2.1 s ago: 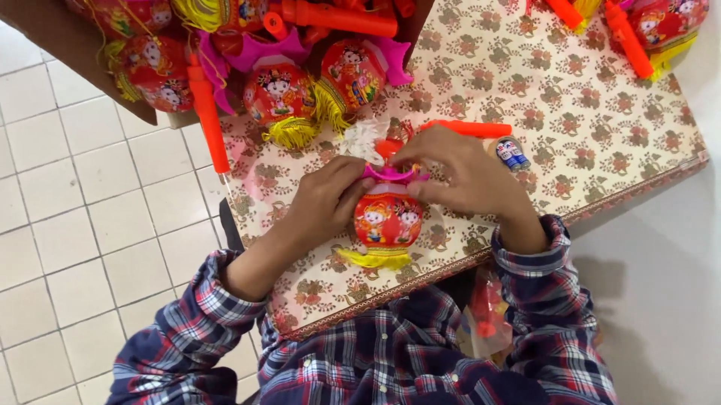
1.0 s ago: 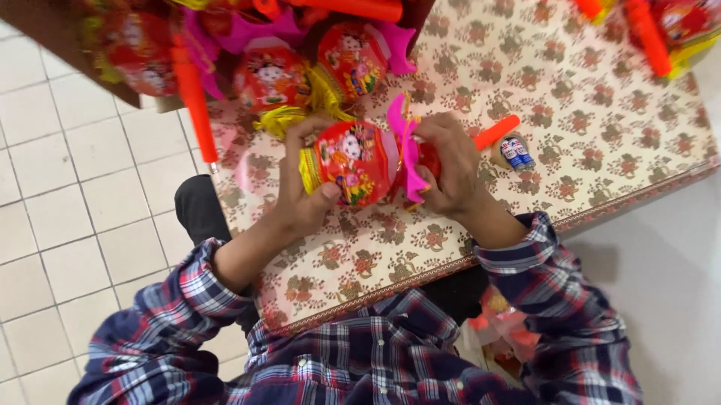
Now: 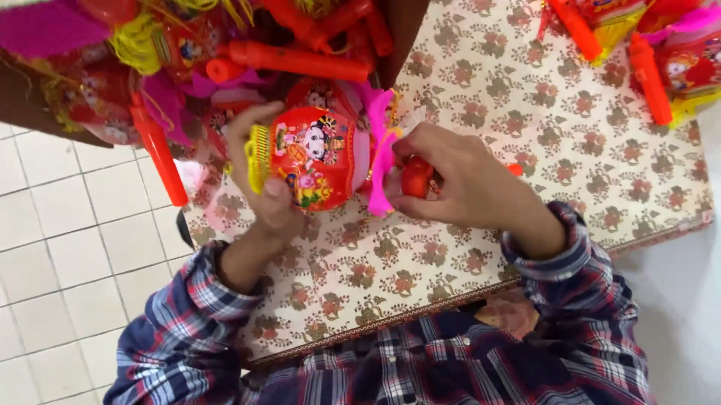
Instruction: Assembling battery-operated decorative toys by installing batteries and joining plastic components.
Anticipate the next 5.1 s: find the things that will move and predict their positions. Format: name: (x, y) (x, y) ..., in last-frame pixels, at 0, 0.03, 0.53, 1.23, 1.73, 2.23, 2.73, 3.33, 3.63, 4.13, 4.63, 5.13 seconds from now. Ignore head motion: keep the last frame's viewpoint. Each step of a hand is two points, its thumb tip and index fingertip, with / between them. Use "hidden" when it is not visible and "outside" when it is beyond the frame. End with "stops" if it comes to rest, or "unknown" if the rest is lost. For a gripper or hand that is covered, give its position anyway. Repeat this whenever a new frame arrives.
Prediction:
red toy lantern with pink top and yellow fringe: (315, 158) (312, 164) (236, 165) (315, 207) (293, 213) stops
orange plastic handle tube: (514, 170) (514, 170) (480, 202) (452, 222) (482, 219) (452, 225) (471, 236) (459, 235) (465, 273) (455, 235) (457, 247) (501, 261)
orange handle cap with cord: hidden hidden (461, 220) (404, 236) (435, 227) (417, 238) (410, 248) (407, 240) (416, 260) (407, 240) (417, 249) hidden
left hand: (270, 190)/(263, 114) (269, 194)/(255, 117) (176, 206)/(182, 156) (300, 219)/(273, 166) (447, 233)/(433, 204) (428, 240)/(418, 215) (420, 240)/(415, 225) (419, 248)/(412, 221) (425, 274)/(421, 239) (424, 253)/(410, 219) (427, 250)/(418, 230) (392, 247)/(417, 251)
right hand: (387, 201)/(398, 165) (389, 207)/(398, 172) (451, 229)/(442, 216) (442, 234)/(398, 211) (454, 233)/(445, 201) (432, 242)/(446, 211) (483, 276)/(471, 207) (462, 241)/(451, 212) (452, 276)/(468, 258) (440, 243)/(439, 213) (435, 262)/(443, 225) (500, 273)/(506, 258)

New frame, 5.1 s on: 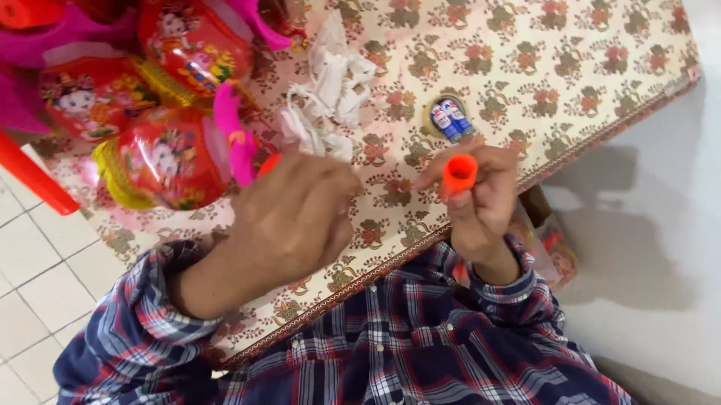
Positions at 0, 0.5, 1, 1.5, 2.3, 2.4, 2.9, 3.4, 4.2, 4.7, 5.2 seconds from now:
orange plastic handle tube: (460, 174) (373, 224) (385, 230) (376, 212) (368, 200) (368, 200) (365, 203) (371, 202) (356, 198) (333, 186) (395, 109)
orange handle cap with cord: hidden hidden hidden hidden hidden hidden hidden hidden hidden (297, 183) (290, 149)
blue and white AA battery: (445, 123) (445, 123) (439, 126) (465, 211) (380, 227) hidden hidden hidden hidden hidden hidden
blue and white AA battery: (456, 117) (456, 117) (456, 117) (456, 117) (456, 117) (456, 117) (456, 117) (458, 136) (379, 211) (345, 199) (407, 103)
left hand: (319, 191)/(350, 186) (382, 230)/(378, 200) (393, 234)/(388, 208) (379, 206)/(376, 198) (351, 186)/(360, 190) (357, 189)/(362, 187) (359, 190)/(361, 188) (362, 191)/(362, 190) (354, 189)/(345, 192) (354, 191)/(320, 172) (315, 164)/(286, 104)
right hand: (460, 188)/(464, 169) (425, 211)/(404, 188) (459, 139)/(464, 122) (522, 228)/(514, 217) (382, 233)/(385, 230) (373, 221)/(379, 224) (461, 164)/(470, 132) (474, 140)/(479, 130) (378, 229)/(379, 228) (357, 209)/(339, 146) (385, 126)/(378, 96)

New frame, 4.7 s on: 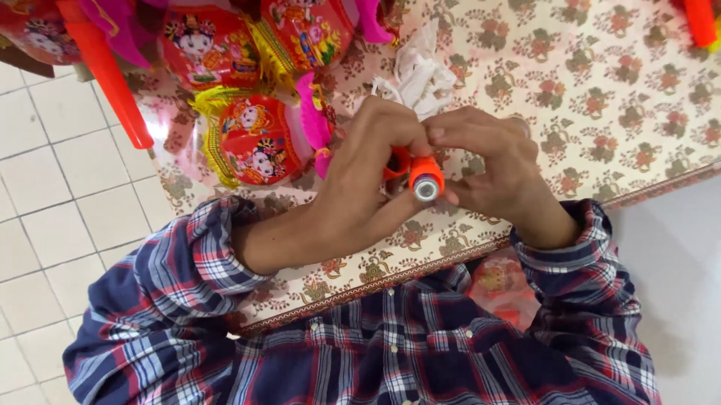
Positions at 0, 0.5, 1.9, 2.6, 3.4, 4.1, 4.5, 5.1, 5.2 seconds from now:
orange plastic handle tube: (424, 172) (495, 114) (511, 126) (533, 134) (536, 120) (531, 129) (521, 130) (511, 133) (508, 136)
orange handle cap with cord: (395, 161) (404, 126) (437, 141) (439, 146) (431, 141) (432, 140) (424, 135) (423, 134) (429, 141)
blue and white AA battery: (426, 188) (503, 112) hidden hidden hidden hidden hidden hidden hidden
left hand: (446, 180)/(424, 155) (423, 146)/(415, 83) (441, 151)/(443, 124) (441, 156)/(445, 126) (439, 153)/(438, 118) (441, 155)/(439, 118) (431, 149)/(432, 110) (420, 139)/(426, 110) (427, 147)/(432, 116)
right hand: (435, 200)/(435, 137) (480, 128)/(483, 98) (513, 142)/(544, 100) (600, 136)/(572, 98) (607, 120)/(591, 93) (600, 133)/(571, 105) (565, 124)/(570, 110) (542, 149)/(535, 112) (560, 138)/(518, 127)

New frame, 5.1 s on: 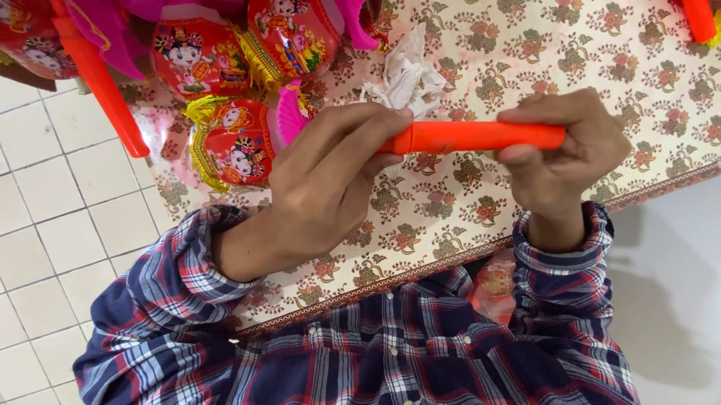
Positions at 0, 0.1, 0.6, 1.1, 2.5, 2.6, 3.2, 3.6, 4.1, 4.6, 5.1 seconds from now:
red toy lantern with pink top and yellow fringe: (243, 142) (243, 142) (243, 142) (243, 142) (288, 141) (313, 138) (399, 101) (399, 86) (381, 75) (384, 97) (375, 102)
orange plastic handle tube: (487, 136) (485, 140) (474, 150) (450, 149) (535, 113) (534, 117) (562, 96) (562, 96) (540, 84) (559, 85) (522, 78)
orange handle cap with cord: (397, 139) (403, 146) (421, 158) (408, 157) (542, 75) (545, 78) (578, 55) (577, 66) (564, 24) (581, 35) (500, 48)
left hand: (395, 144)/(397, 115) (402, 152)/(404, 122) (417, 162)/(420, 145) (383, 152)/(404, 136) (282, 203)/(243, 90) (297, 203)/(275, 83) (366, 164)/(366, 34) (384, 155)/(348, 29) (382, 145)/(321, 24) (402, 161)/(340, 53) (383, 156)/(353, 51)
right hand: (521, 152)/(516, 115) (537, 140)/(502, 129) (524, 124)/(490, 146) (450, 165)/(449, 136) (568, 117)/(507, 108) (572, 124)/(508, 109) (579, 119)/(547, 82) (592, 105)/(541, 97) (555, 95)/(507, 76) (578, 102)/(535, 85) (528, 81)/(501, 72)

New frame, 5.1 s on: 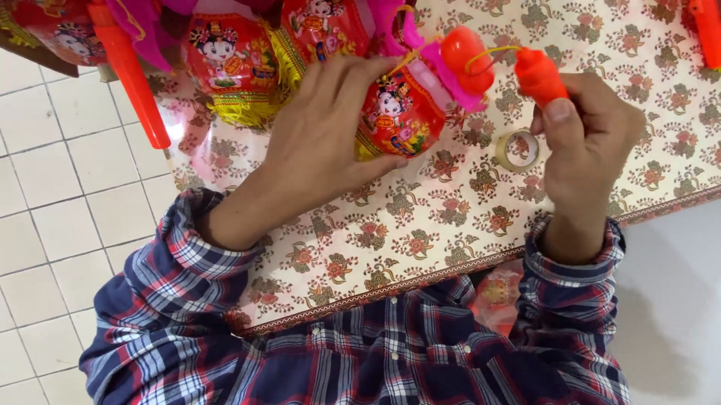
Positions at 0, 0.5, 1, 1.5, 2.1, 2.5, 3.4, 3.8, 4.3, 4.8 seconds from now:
red toy lantern with pink top and yellow fringe: (403, 110) (395, 126) (419, 152) stops
orange plastic handle tube: (552, 96) (583, 142) (497, 223) (471, 212) (474, 201) (474, 206) (467, 225) (473, 226) (474, 223) (479, 220)
orange handle cap with cord: (533, 65) (521, 110) (437, 212) (428, 202) (418, 192) (420, 200) (420, 217) (431, 222) (432, 217) (418, 209)
left hand: (407, 163)/(388, 59) (381, 166)/(396, 60) (454, 239)/(455, 191) (438, 228)/(437, 185) (437, 209)/(434, 175) (439, 225)/(434, 178) (451, 249)/(425, 202) (452, 250)/(444, 205) (451, 247)/(446, 197) (426, 219)/(448, 202)
right hand: (561, 99)/(529, 89) (579, 127)/(565, 112) (479, 232)/(479, 197) (447, 216)/(467, 184) (443, 214)/(475, 167) (436, 206)/(474, 193) (434, 219)/(446, 199) (451, 238)/(451, 203) (439, 218)/(458, 199) (464, 230)/(482, 199)

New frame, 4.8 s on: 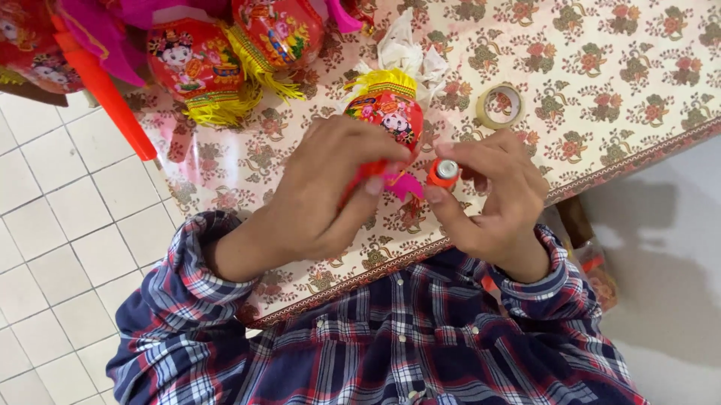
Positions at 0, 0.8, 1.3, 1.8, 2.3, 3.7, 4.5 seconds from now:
orange plastic handle tube: (444, 174) (423, 180) (419, 159) (422, 158) (416, 155) (543, 213) (495, 173)
orange handle cap with cord: (372, 169) hidden hidden hidden hidden (364, 193) (399, 175)
blue and white AA battery: hidden hidden hidden hidden (479, 158) (483, 107) (483, 107)
blue and white AA battery: (447, 170) (564, 187) (504, 110) (503, 104) stops
left hand: (379, 177)/(402, 158) (425, 167)/(408, 163) (406, 169)/(400, 146) (405, 137)/(409, 116) (405, 170)/(386, 146) (421, 239)/(399, 153) (397, 192)/(404, 151)
right hand: (430, 186)/(445, 153) (563, 195)/(600, 178) (480, 138)/(501, 111) (479, 175)/(467, 147) (503, 140)/(491, 136) (539, 238)/(526, 213) (446, 157)/(446, 162)

